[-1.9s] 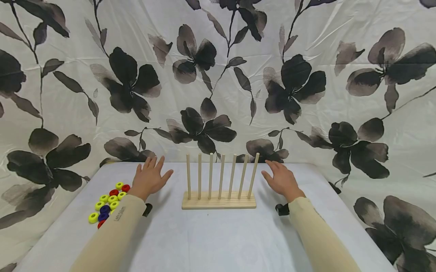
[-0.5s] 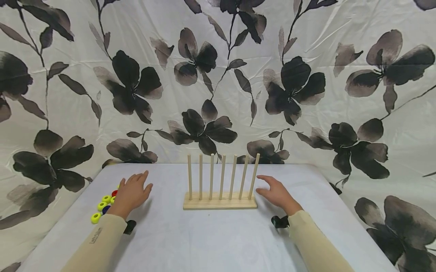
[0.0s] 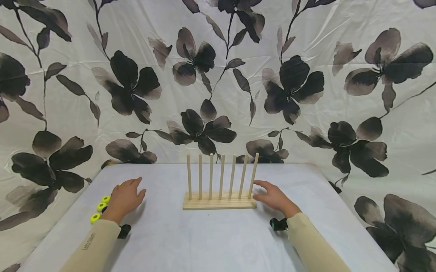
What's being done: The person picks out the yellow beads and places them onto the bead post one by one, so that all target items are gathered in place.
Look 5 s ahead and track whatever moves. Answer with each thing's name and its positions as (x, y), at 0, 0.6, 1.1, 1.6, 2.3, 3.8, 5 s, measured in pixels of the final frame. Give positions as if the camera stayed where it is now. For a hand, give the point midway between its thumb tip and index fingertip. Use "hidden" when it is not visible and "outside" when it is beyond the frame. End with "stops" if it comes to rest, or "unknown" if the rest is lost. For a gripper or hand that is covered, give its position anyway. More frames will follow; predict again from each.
yellow ring bead: hidden hidden hidden hidden (120, 215) (127, 204) (156, 188)
left hand: (138, 184) (130, 189) (127, 192) (123, 196) (118, 204) (126, 204) (155, 187)
right hand: (246, 187) (244, 195) stops

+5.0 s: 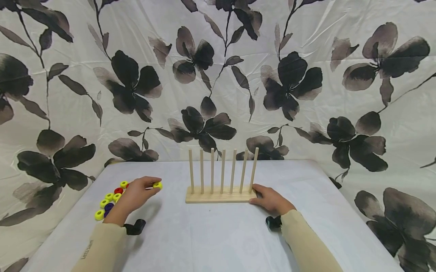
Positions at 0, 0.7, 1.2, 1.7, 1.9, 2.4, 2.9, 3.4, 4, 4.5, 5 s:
yellow ring bead: (157, 185) (182, 171) (199, 165) (211, 161) (215, 160) (225, 152) (233, 146) (240, 143) (247, 143) (253, 145) (258, 146)
left hand: (157, 184) (179, 171) (195, 165) (207, 161) (211, 160) (220, 153) (229, 147) (235, 142) (241, 142) (247, 144) (252, 145)

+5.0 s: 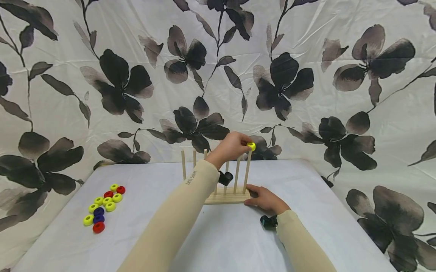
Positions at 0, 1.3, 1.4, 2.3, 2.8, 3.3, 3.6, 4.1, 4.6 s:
yellow ring bead: (251, 147) (244, 192) stops
left hand: (246, 145) (242, 143) (239, 143) (200, 147) (179, 149) (157, 151) (144, 155) (129, 161) (120, 169)

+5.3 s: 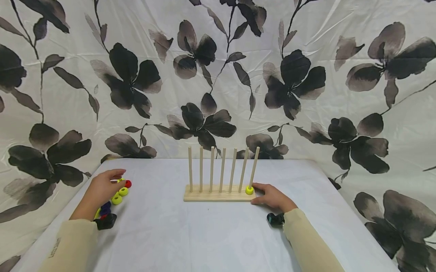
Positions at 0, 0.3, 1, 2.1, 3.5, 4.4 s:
yellow ring bead: (116, 199) (116, 199) (116, 199) (119, 198) (130, 189) (142, 178)
left hand: (122, 176) (121, 180) (117, 192) (115, 199) (128, 188) (140, 177)

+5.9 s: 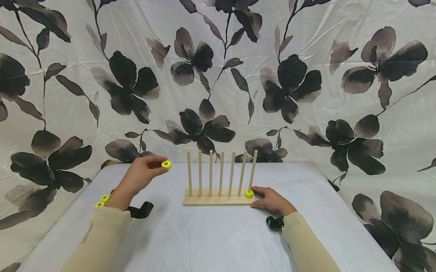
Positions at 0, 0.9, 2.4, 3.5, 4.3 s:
yellow ring bead: (166, 164) (186, 153) (224, 147) (246, 147) (255, 147)
left hand: (163, 165) (181, 154) (219, 147) (240, 147) (250, 147)

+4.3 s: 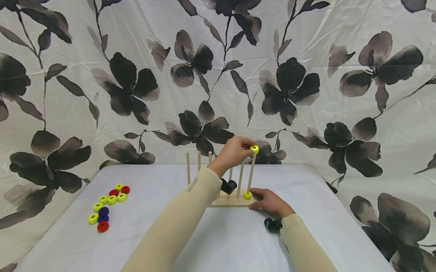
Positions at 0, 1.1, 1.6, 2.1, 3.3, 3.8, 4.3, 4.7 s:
yellow ring bead: (254, 149) (255, 151) (248, 192) stops
left hand: (249, 148) (249, 150) (249, 149) (241, 145) (206, 145) (185, 146) (165, 151) (152, 156)

